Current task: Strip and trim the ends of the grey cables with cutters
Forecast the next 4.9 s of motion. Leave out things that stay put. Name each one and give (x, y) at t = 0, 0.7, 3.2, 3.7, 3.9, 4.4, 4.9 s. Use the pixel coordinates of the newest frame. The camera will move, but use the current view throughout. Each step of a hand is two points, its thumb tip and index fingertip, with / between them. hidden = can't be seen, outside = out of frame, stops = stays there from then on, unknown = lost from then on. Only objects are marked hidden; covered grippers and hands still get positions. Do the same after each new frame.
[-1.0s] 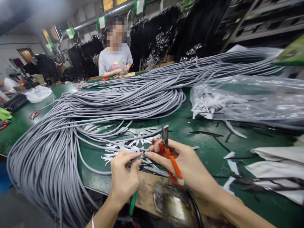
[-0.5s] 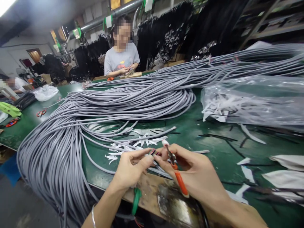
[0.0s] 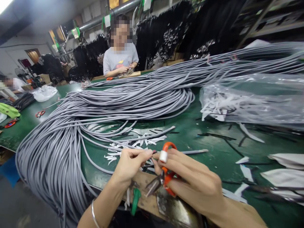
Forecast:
orange-handled scissors: (164, 172) (179, 170) (156, 172) (164, 158) (177, 152) (196, 149) (196, 149)
grey cable: (142, 158) (131, 161) outside outside outside outside hidden
grey cable: hidden hidden hidden (123, 153) (118, 148) (119, 124) (136, 141)
left hand: (157, 149)/(153, 166) (138, 147)/(137, 155) outside/(120, 219) (119, 199)/(124, 203) (115, 150)/(119, 148) (114, 130)/(120, 122) (134, 147)/(139, 147)
right hand: (170, 165)/(153, 169) (155, 154)/(162, 162) (146, 221)/(142, 222) (174, 161)/(166, 159) (184, 155)/(179, 153) (154, 161)/(156, 171) (151, 129)/(145, 134)

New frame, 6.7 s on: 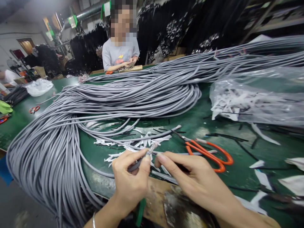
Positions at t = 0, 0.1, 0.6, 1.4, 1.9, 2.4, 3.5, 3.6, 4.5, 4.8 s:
grey cable: (138, 164) (137, 164) (137, 157) (145, 163) (143, 163) (143, 163) (139, 157) (140, 157) (144, 158) (146, 158)
left hand: (146, 156)/(151, 150) (147, 156)/(153, 151) (143, 150)/(148, 147) (148, 158)/(156, 160) (147, 159)/(153, 163) (147, 159)/(153, 163) (140, 153)/(147, 153) (141, 154)/(148, 153) (145, 155)/(153, 156) (147, 157)/(155, 157)
right hand: (155, 154)/(162, 175) (153, 153)/(161, 174) (161, 170)/(152, 180) (159, 155)/(160, 171) (157, 157)/(156, 170) (157, 156)/(156, 169) (164, 150)/(165, 162) (164, 151)/(164, 163) (158, 155)/(153, 151) (160, 156)/(152, 153)

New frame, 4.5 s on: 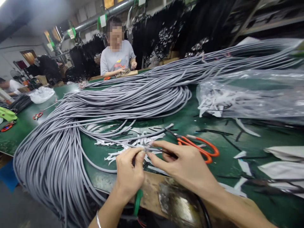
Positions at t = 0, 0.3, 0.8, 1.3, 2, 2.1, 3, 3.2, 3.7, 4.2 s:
grey cable: (140, 153) (141, 153) (148, 157) (147, 157) (148, 157) (149, 157) (150, 162) (149, 166) (148, 167) (145, 166)
left hand: (141, 151)/(148, 152) (142, 152)/(150, 152) (155, 156)/(158, 166) (158, 153)/(151, 175) (149, 149)/(148, 147) (160, 160)/(153, 155) (156, 160)/(157, 168) (162, 163)/(162, 170) (154, 162)/(164, 164) (153, 161)/(162, 165)
right hand: (151, 150)/(148, 147) (153, 150)/(147, 149) (149, 149)/(153, 159) (155, 151)/(151, 154) (154, 155)/(151, 169) (158, 154)/(152, 166) (154, 148)/(161, 163) (153, 150)/(165, 165) (150, 146)/(172, 163) (148, 144)/(166, 162)

